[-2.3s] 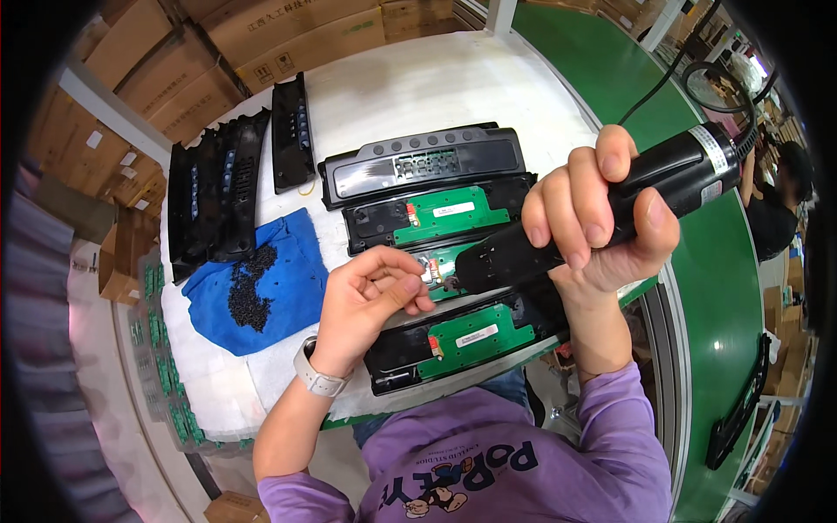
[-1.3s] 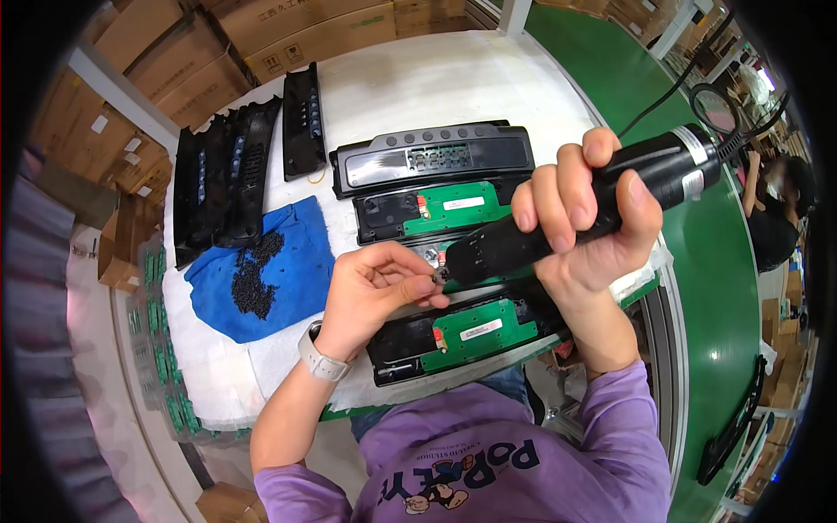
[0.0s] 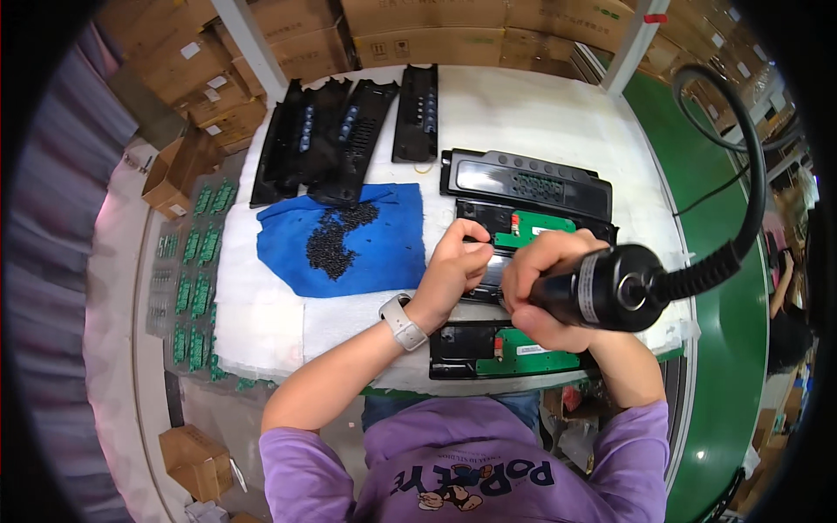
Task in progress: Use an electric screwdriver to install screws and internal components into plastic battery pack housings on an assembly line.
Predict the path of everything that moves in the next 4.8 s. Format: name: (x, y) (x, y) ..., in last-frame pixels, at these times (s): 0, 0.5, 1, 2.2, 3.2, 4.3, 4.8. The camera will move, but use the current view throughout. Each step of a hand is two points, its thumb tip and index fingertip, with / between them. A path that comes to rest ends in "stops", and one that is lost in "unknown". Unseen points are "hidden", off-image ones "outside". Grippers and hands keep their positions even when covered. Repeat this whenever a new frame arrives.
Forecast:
black electric screwdriver: (588, 290) (641, 253) (632, 255) (676, 241) (602, 241) hidden (678, 248)
left hand: (485, 237)/(481, 236) (517, 267)/(510, 275) (524, 282)/(516, 291) (316, 231)/(312, 230) (359, 231)/(367, 235) (510, 279)/(513, 280) (502, 280)/(505, 277)
right hand: (508, 311)/(528, 290) (707, 235)/(688, 211) (698, 235)/(676, 213) (623, 261)/(625, 238) (570, 285)/(575, 251) unknown

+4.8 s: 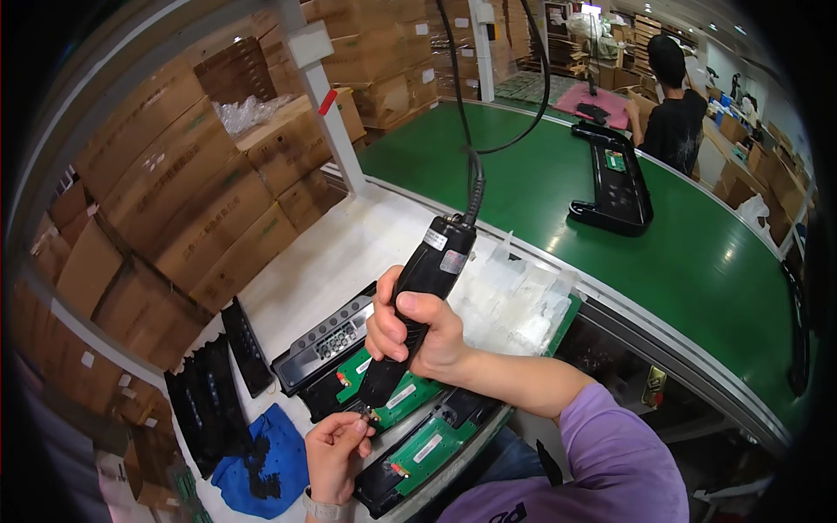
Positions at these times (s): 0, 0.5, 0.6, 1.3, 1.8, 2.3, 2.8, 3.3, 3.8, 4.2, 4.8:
black electric screwdriver: (413, 305) (413, 311) (411, 306) (432, 364) (414, 332) (420, 330) (442, 296) (445, 295) (450, 324) (516, 276) (486, 283)
black plastic housing with green circuit board: (400, 397) (400, 397) (400, 397) (400, 397) (400, 397) (400, 397) (400, 397) (400, 397) (395, 397) (386, 374) (373, 356)
left hand: (360, 423)/(363, 418) (379, 423)/(381, 417) (369, 420)/(374, 419) (369, 417)/(375, 410) (364, 412)/(367, 405) (387, 426)/(382, 417) (391, 432)/(374, 404) (392, 433)/(378, 409) (393, 429)/(376, 409) (367, 396)/(347, 393) (426, 473)/(415, 445)
right hand: (406, 294)/(386, 297) (421, 272)/(395, 278) (415, 304)/(388, 304) (397, 421)/(392, 394) (418, 365)/(396, 343) (440, 296)/(407, 299) (429, 336)/(412, 317) (422, 347)/(417, 325) (415, 376)/(417, 350) (569, 234)/(542, 232) (534, 249)/(502, 244)

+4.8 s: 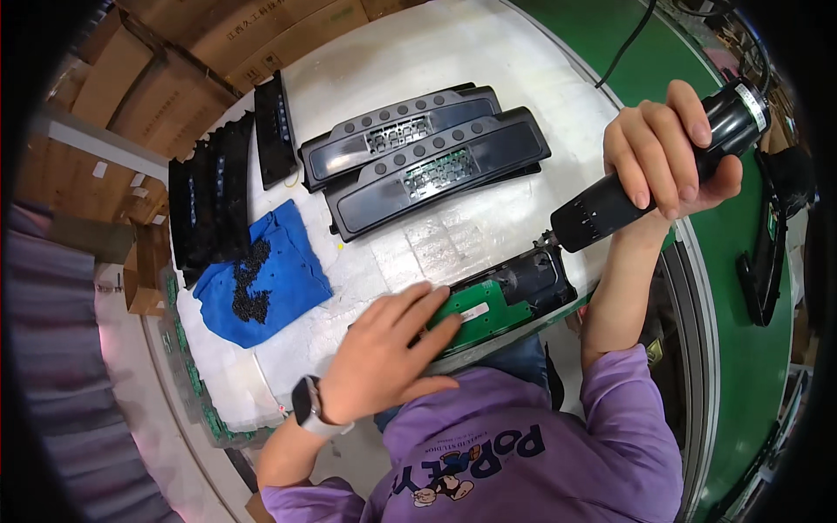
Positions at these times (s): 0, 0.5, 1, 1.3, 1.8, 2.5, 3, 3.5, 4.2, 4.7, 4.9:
black electric screwdriver: (660, 170) (657, 175) (627, 162) (619, 155) (504, 204) (470, 240) (471, 231) (455, 155) (401, 162) (405, 178) (459, 161)
black plastic housing with green circuit board: (468, 311) (437, 266) (413, 282) stops
left hand: (447, 360)/(450, 320) (439, 311)/(440, 268) (253, 284)/(243, 286) (236, 283)/(233, 278) (331, 235)/(348, 240) (355, 267)/(373, 273) (361, 271)/(380, 281) (362, 262)/(374, 262) (381, 271)/(389, 268) (379, 269)/(389, 271) (373, 269)/(383, 268)
right hand: (739, 182)/(705, 142) (733, 166)/(697, 129) (699, 155)/(659, 123) (686, 147)/(637, 114) (637, 251)/(472, 98) (598, 258)/(510, 156) (582, 237)/(493, 151) (384, 204)/(387, 156) (325, 251)/(342, 213) (334, 262)/(340, 225) (419, 203)/(391, 158)

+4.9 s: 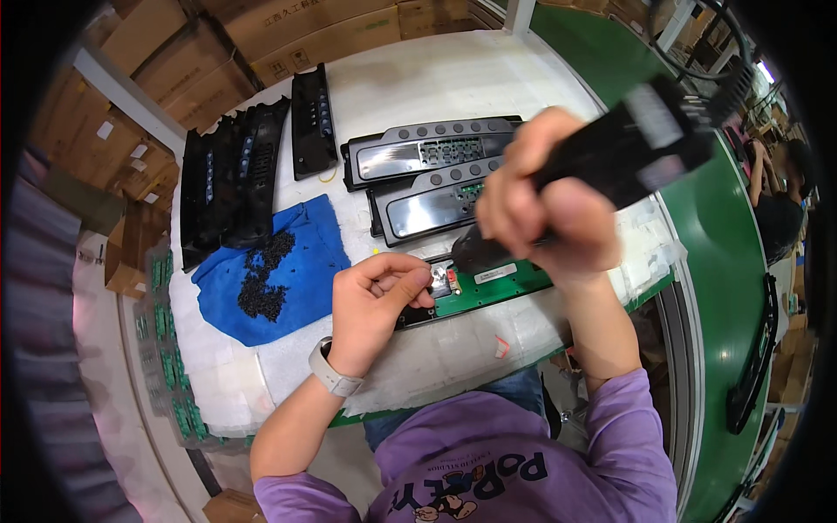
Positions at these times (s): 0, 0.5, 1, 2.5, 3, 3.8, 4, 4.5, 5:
black electric screwdriver: (591, 170) (589, 194) (568, 187) (574, 190) (571, 187) (603, 183) (590, 195) (585, 216) (586, 221)
left hand: (421, 269)/(428, 271) (422, 277)/(428, 276) (426, 277)/(431, 274) (425, 278)/(437, 265) (440, 293)/(438, 276) (397, 262)/(412, 255) (388, 259)/(403, 254) (393, 259)/(406, 259) (419, 264)/(418, 262)
right hand: (559, 195)/(526, 156) (650, 157)/(602, 124) (610, 135)/(569, 119) (649, 139)/(605, 114) (609, 128)/(572, 120) (592, 195)/(556, 167) (527, 249)/(516, 205) (499, 278)/(508, 229) (521, 274)/(513, 222)

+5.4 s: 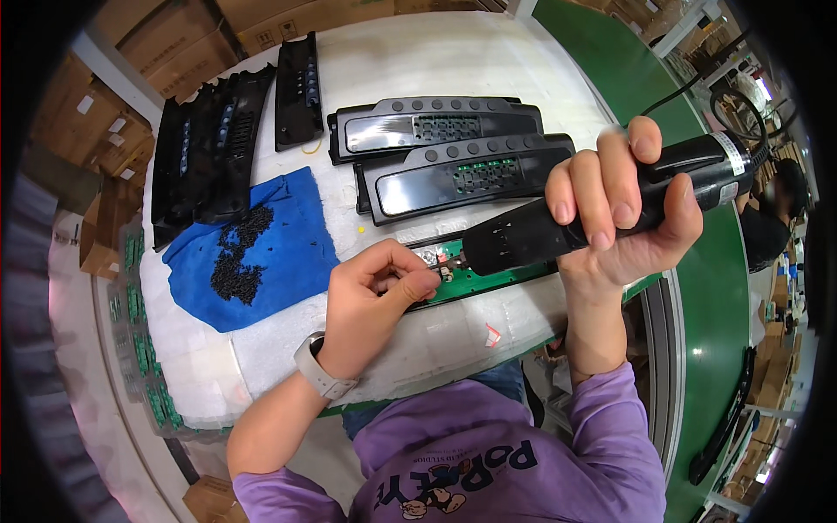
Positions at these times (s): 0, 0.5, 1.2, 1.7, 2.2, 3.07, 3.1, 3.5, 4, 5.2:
black electric screwdriver: (608, 207) (602, 213) (623, 263) (608, 275) (622, 253) (596, 231) (602, 231) (616, 198) (621, 178) (605, 210)
left hand: (432, 274)/(425, 279) (438, 291)/(430, 283) (449, 311)/(457, 278) (450, 304)/(458, 276) (317, 229)/(299, 233) (324, 221)/(321, 242) (336, 224)/(331, 247) (425, 220)/(434, 240) (463, 231)/(464, 238) (450, 296)/(452, 287)
right hand: (694, 185)/(653, 140) (675, 180)/(630, 138) (577, 348)/(550, 272) (524, 348)/(542, 292) (649, 301)/(633, 230) (643, 255)/(615, 193) (651, 250)/(622, 189) (688, 185)/(665, 145) (696, 170)/(678, 135) (669, 165)/(628, 140)

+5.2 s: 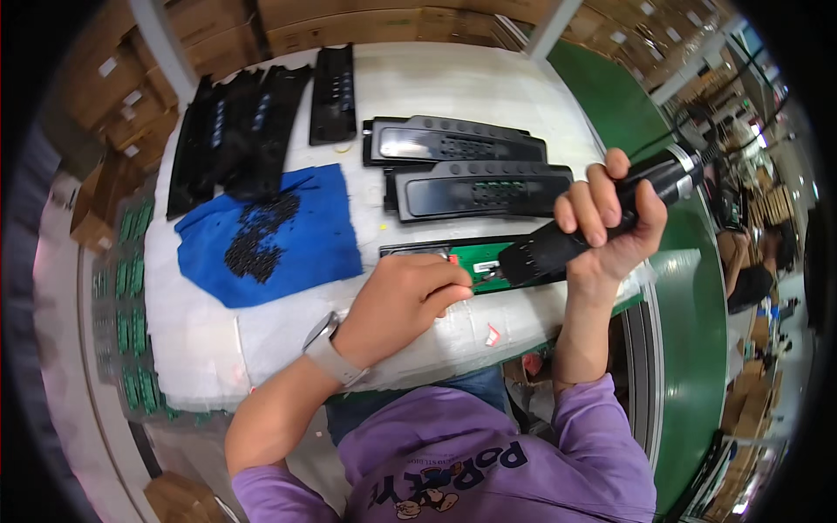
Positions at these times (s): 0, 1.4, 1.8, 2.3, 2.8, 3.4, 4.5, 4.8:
black electric screwdriver: (602, 218) (599, 185) (617, 212) (624, 201) (626, 176) (634, 187) (617, 210) (648, 204)
left hand: (464, 290)/(465, 283) (444, 257)/(445, 266) (448, 266)/(448, 265) (447, 266)/(447, 255) (420, 240)/(433, 239) (423, 229)/(429, 245) (453, 287)/(446, 275) (318, 219)/(295, 205)
right hand: (653, 186)/(622, 164) (550, 198)/(551, 179) (658, 194)/(638, 169) (648, 178)/(627, 162) (587, 175)/(581, 166) (597, 190)/(590, 173) (642, 184)/(613, 166) (614, 214)/(594, 190)

